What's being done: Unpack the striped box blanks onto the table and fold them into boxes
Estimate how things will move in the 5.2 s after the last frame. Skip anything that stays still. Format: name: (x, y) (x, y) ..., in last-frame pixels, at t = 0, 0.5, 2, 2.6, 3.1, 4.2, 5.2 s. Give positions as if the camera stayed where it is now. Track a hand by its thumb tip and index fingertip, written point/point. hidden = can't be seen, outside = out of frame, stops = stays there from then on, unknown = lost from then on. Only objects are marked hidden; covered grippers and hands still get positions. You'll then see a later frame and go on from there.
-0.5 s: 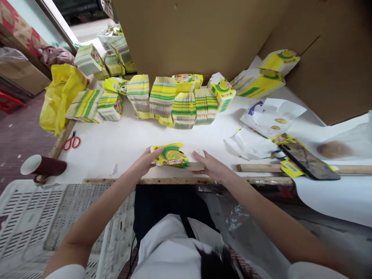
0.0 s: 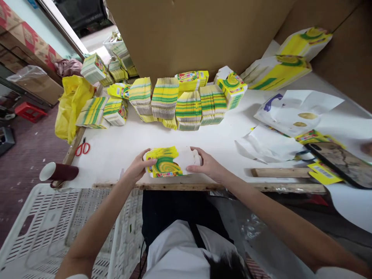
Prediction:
stack of yellow-green striped box blanks: (171, 162) (168, 153) stops
left hand: (158, 161)/(155, 149) (160, 174)/(145, 143) (160, 170)/(151, 141) (143, 151)/(152, 147) (149, 148)/(149, 150) (135, 145)/(141, 137) (140, 159)/(148, 143)
right hand: (186, 167)/(187, 148) (184, 170)/(180, 135) (175, 159)/(174, 137) (173, 167)/(171, 142) (174, 168)/(172, 143) (173, 168)/(172, 142) (174, 164)/(180, 136)

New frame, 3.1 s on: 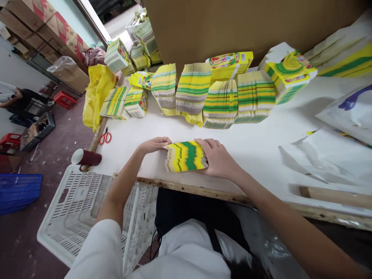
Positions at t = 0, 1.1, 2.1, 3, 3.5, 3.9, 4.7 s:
left hand: (169, 145)/(168, 147) (154, 140)/(160, 131) (159, 156)/(168, 138) (183, 170)/(167, 139) (178, 169)/(167, 139) (181, 175)/(180, 138) (187, 168)/(180, 139)
right hand: (194, 169)/(195, 141) (193, 169)/(195, 140) (195, 165)/(206, 134) (192, 169)/(205, 133) (187, 168)/(194, 140) (187, 168)/(194, 140) (188, 166)/(183, 136)

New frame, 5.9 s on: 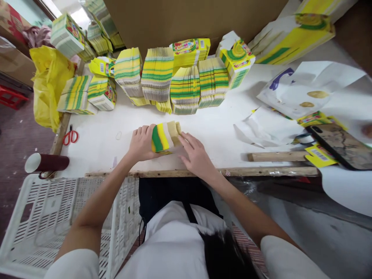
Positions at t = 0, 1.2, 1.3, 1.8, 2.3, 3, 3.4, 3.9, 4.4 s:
left hand: (165, 153)/(156, 127) (164, 150)/(148, 129) (164, 149)/(148, 129) (160, 158)/(150, 134) (161, 151)/(148, 132) stops
right hand: (180, 155)/(176, 137) (175, 143)/(175, 144) (172, 144)/(172, 146) (173, 154)/(173, 151) (177, 158)/(175, 160) (183, 148)/(177, 147) (185, 151)/(178, 150) (185, 155)/(178, 154) (172, 145)/(173, 145)

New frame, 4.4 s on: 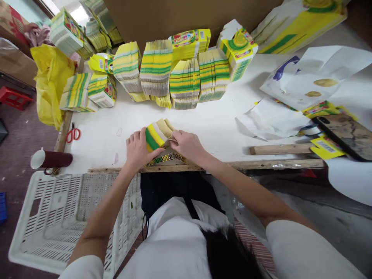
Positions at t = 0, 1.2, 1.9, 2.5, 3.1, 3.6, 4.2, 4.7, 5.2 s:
left hand: (162, 147)/(145, 129) (158, 141)/(142, 129) (158, 141)/(143, 129) (157, 139)/(142, 130) stops
right hand: (172, 140)/(172, 140) (177, 142)/(169, 138) (170, 137)/(171, 135) (166, 142)/(167, 144) (175, 136)/(167, 131) (169, 136)/(168, 137) (158, 144)/(162, 147) (175, 145)/(169, 143) (170, 135)/(169, 134)

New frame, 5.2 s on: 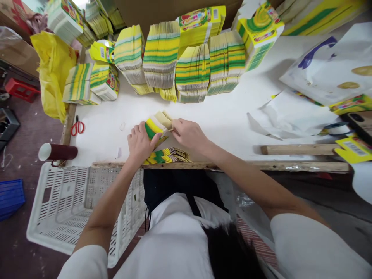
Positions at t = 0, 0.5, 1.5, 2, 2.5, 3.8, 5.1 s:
right hand: (174, 131)/(173, 130) (160, 143)/(162, 144) (175, 130)/(174, 132) (158, 140)/(163, 141) (178, 149)/(173, 149) (171, 132)/(168, 133) (171, 126)/(167, 129)

